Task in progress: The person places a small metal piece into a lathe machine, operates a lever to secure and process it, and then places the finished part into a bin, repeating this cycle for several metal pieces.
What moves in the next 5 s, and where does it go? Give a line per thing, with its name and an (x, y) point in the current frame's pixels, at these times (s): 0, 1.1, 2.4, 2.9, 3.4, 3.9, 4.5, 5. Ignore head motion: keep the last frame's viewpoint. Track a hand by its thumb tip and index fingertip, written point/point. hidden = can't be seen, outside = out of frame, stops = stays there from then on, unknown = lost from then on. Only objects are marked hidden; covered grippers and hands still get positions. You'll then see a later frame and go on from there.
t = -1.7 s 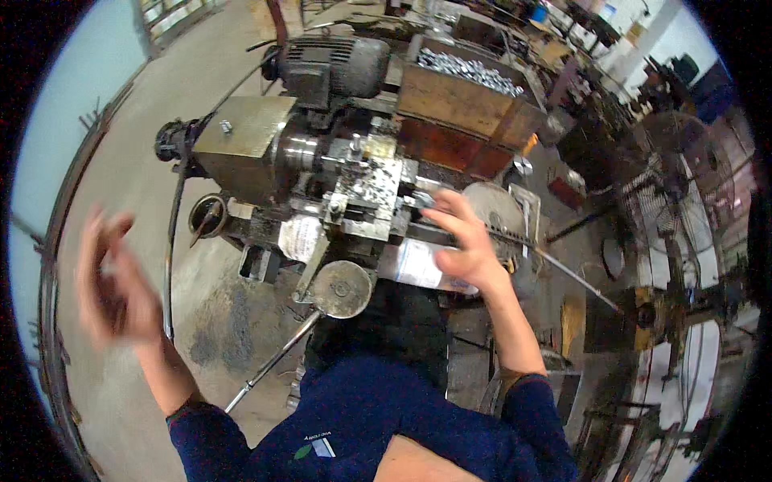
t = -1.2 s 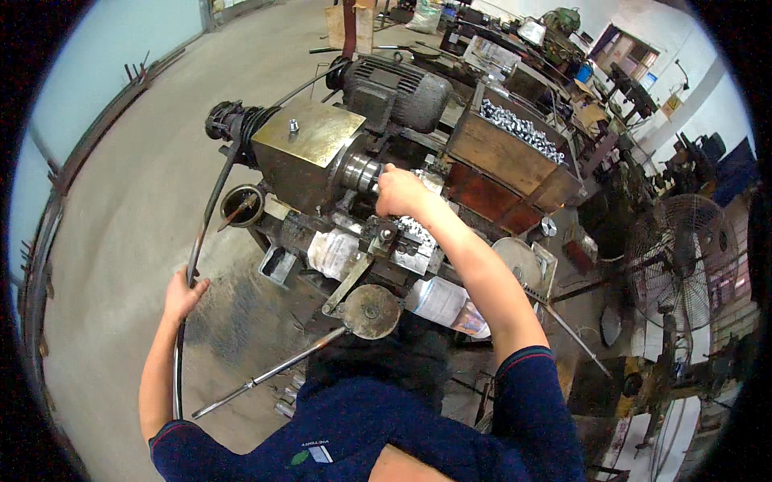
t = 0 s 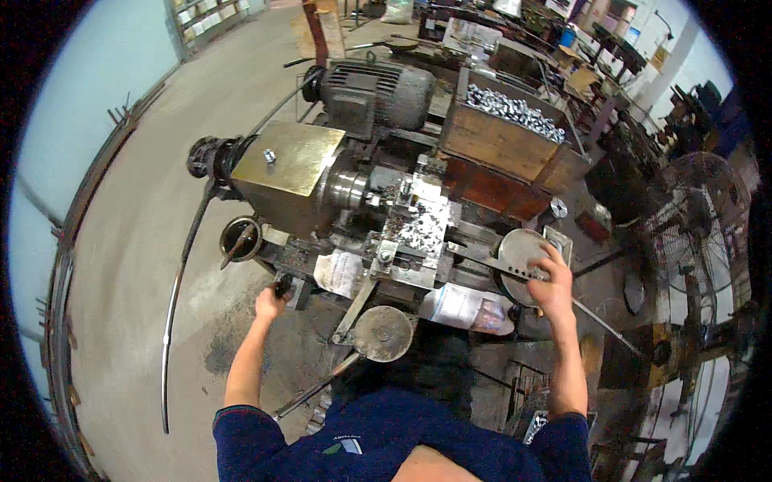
long curved clamping lever: (177, 283) (177, 283) (177, 283) (177, 283) (198, 276) (203, 270) (191, 270) (199, 253)
steel feed lever: (606, 327) (535, 355) (598, 325) stops
lathe tool carriage: (417, 229) (392, 228) (399, 229) (415, 237) stops
small metal piece: (376, 199) (376, 199) (376, 199) (376, 199) (364, 192) (491, 92) hidden hidden
left hand: (284, 297)/(276, 283) (256, 306)/(252, 298) (281, 296)/(273, 287) (206, 255)/(204, 244) (210, 309)/(193, 307) (211, 293)/(211, 289) (196, 289)/(195, 289) (213, 284)/(208, 285)
right hand: (534, 280)/(535, 262) (526, 397)/(539, 390) (588, 328)/(597, 320) (421, 235)/(414, 207) (366, 225)/(367, 212) (484, 143)/(487, 104) (583, 356)/(589, 350) (546, 423)/(548, 425)

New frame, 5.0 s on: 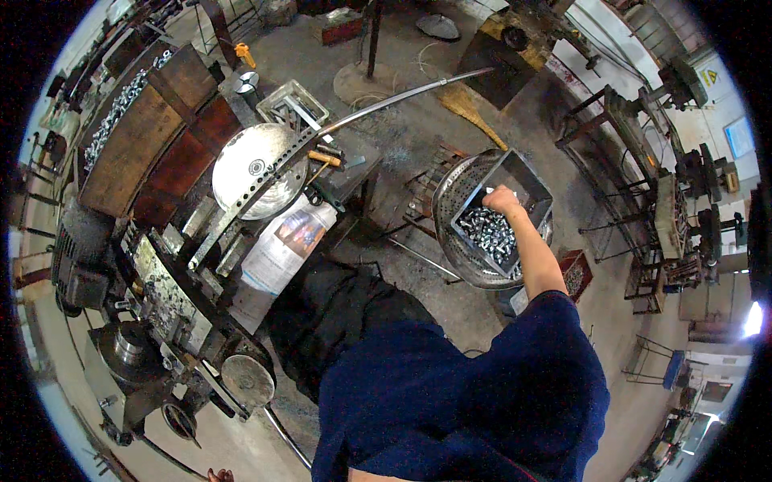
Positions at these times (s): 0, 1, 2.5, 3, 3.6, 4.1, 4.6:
long curved clamping lever: (181, 465) (187, 466) outside outside outside outside outside
small black switch handle: (216, 410) (216, 410) (216, 410) (216, 410) hidden hidden (230, 387)
small metal piece: hidden hidden (211, 358) (135, 324) (135, 319) (128, 321) (137, 321)
left hand: (207, 461)/(211, 461) (207, 469)/(211, 466) (210, 364)/(222, 364) (201, 475)/(187, 467) (237, 476)/(240, 481) outside (240, 396)/(232, 399)
right hand: (489, 200)/(494, 196) (482, 192)/(489, 187) (248, 371)/(219, 370) (155, 328)/(147, 319) (149, 332)/(144, 319) (132, 331)/(129, 322) (198, 243)/(184, 237)

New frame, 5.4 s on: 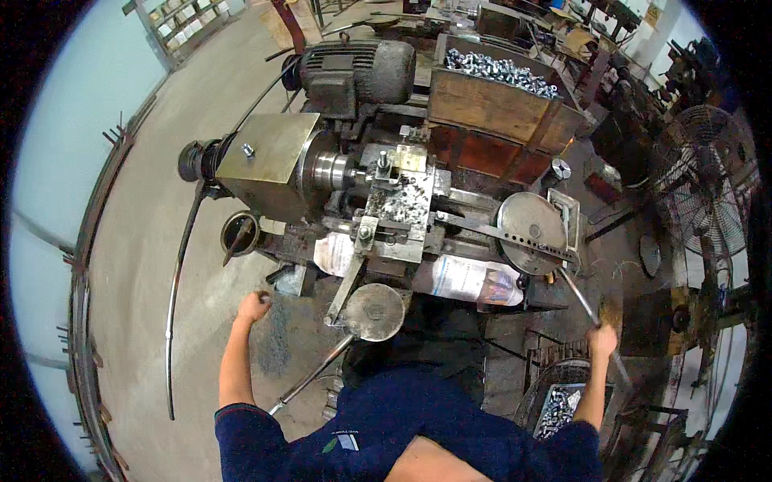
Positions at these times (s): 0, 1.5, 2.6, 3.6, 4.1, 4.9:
long curved clamping lever: (176, 277) (176, 277) (176, 277) (197, 273) (204, 248) (196, 246)
steel feed lever: (595, 321) (613, 290) stops
small metal piece: (358, 176) (358, 176) (340, 175) hidden hidden hidden
left hand: (268, 306)/(265, 297) (289, 286)/(282, 285) (168, 292)/(162, 286) (212, 291)/(210, 287) (212, 278)/(215, 276) (205, 270)/(209, 271)
right hand: (592, 332)/(599, 328) (614, 291)/(618, 290) (351, 200)/(350, 184) (474, 164)/(467, 129) (616, 354)/(620, 347) (557, 390)/(558, 392)

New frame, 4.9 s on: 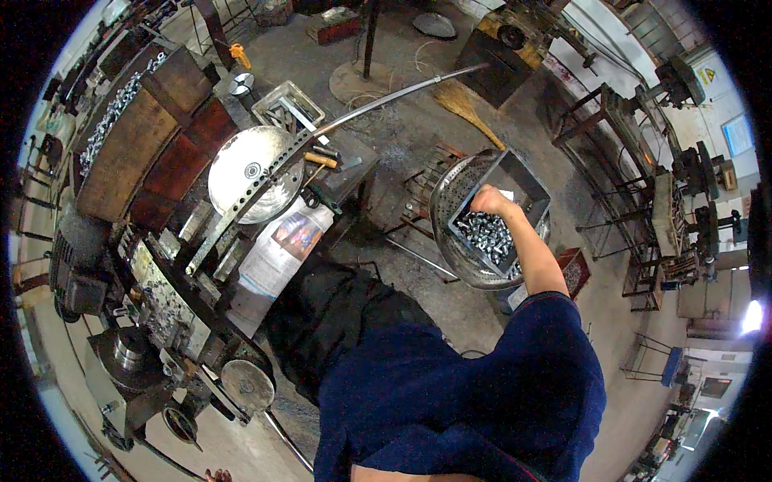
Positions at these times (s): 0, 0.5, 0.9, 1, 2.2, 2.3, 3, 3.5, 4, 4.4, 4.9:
long curved clamping lever: (179, 466) (199, 473) (210, 469) (215, 469) outside outside outside stops
steel feed lever: (404, 93) (404, 93) (404, 93) (404, 93) (404, 93) (404, 93) (402, 93) (427, 126) (401, 191) (414, 157) (413, 91)
lathe tool carriage: (163, 295) (163, 295) (163, 295) (163, 295) (163, 295) (163, 295) (163, 295) (189, 283) (185, 289) (188, 288) (199, 271)
small metal piece: hidden hidden (272, 204) (215, 245) (143, 291) (144, 295) (150, 309) stops
left hand: (202, 465)/(205, 459) (209, 476)/(210, 468) (220, 470)/(214, 473) (225, 472)/(217, 477) outside outside (233, 413)/(227, 408) (249, 428)/(257, 433) (254, 424)/(249, 419) (232, 409)/(220, 407) (239, 397)/(230, 403)
right hand: (472, 206)/(476, 205) (488, 197)/(495, 200) (299, 232)/(269, 232) (238, 277)/(205, 279) (144, 341)/(141, 330) (144, 343)/(139, 335) (319, 135)/(293, 113) (429, 141)/(430, 127) (430, 229)/(434, 215) (435, 168)/(445, 158) (406, 100)/(409, 81)

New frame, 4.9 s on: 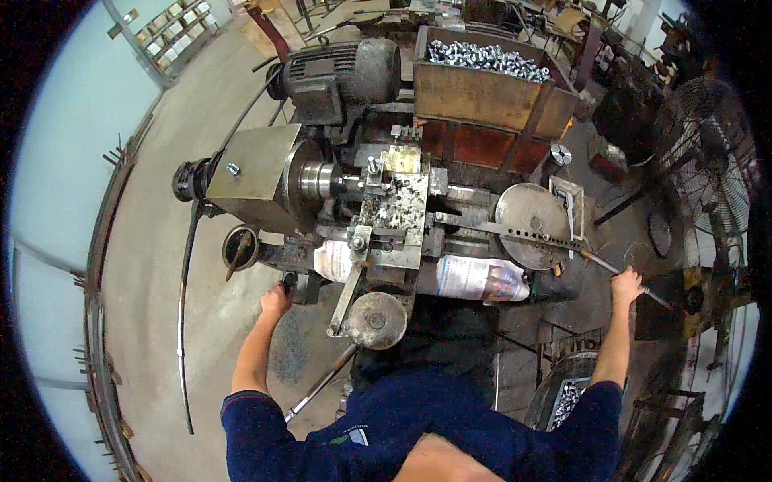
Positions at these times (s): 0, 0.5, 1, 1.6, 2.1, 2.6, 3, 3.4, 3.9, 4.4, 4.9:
long curved clamping lever: (182, 295) (182, 295) (205, 303) (200, 290) (194, 265) (209, 254) (209, 260) (207, 267) (204, 266) (200, 327) (200, 327)
small metal piece: hidden hidden hidden hidden hidden hidden hidden hidden hidden (568, 319) (425, 270)
left hand: (294, 294)/(281, 288) (236, 275)/(234, 268) (218, 319)/(207, 328) (214, 310)/(214, 307) (199, 294)/(203, 293) (223, 307)/(223, 297) (223, 307)/(223, 299) (221, 299)/(220, 293) (220, 292)/(217, 289) (252, 270)/(248, 252) (413, 266)/(420, 287)
right hand: (617, 279)/(629, 270) (488, 231)/(485, 197) (344, 207)/(344, 198) (472, 138)/(464, 97) (612, 343)/(621, 332) (580, 385)/(579, 386) (564, 388)/(566, 382) (566, 390)/(569, 386) (564, 388)/(566, 381) (563, 356)/(571, 331) (439, 324)/(423, 290)

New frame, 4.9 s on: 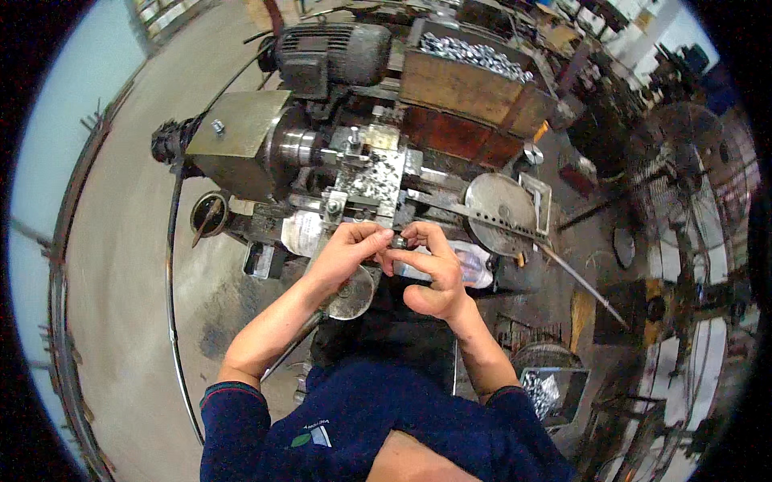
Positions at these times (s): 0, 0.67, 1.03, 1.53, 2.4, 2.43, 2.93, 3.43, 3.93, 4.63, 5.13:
long curved clamping lever: (169, 277) (169, 277) (167, 288) (137, 264) (151, 261) (151, 261) (151, 261) (151, 261) (151, 261) (151, 261) (171, 266)
steel feed lever: (584, 283) (584, 283) (584, 283) (584, 283) (587, 286) (586, 286) (524, 316) (534, 319) (585, 276) (594, 278) (594, 278)
lathe tool carriage: (372, 181) (372, 181) (372, 181) (372, 181) (380, 186) (378, 186) (358, 185) (356, 183) (356, 191) (375, 171) (375, 171)
small metal piece: (397, 241) (332, 149) (327, 148) (323, 143) (330, 153) (330, 153) (330, 153) (330, 153) (330, 153) (330, 153) (320, 147)
left hand: (389, 230)/(393, 253) (247, 224)/(245, 197) (173, 299)/(164, 288) (135, 287)/(134, 284) (242, 266)/(239, 257) (241, 266)/(238, 257) (233, 289)/(232, 285) (243, 264)/(238, 253) (262, 260)/(253, 269) (192, 238)/(189, 231) (183, 281)/(171, 288)
right hand: (410, 289)/(397, 254) (343, 179)/(340, 165) (324, 169)/(330, 157) (317, 161)/(320, 152) (582, 287)/(589, 276) (584, 293)/(591, 283) (520, 359)/(530, 354) (535, 349)/(542, 350) (585, 279)/(589, 279) (407, 198)/(400, 167) (326, 177)/(327, 167)

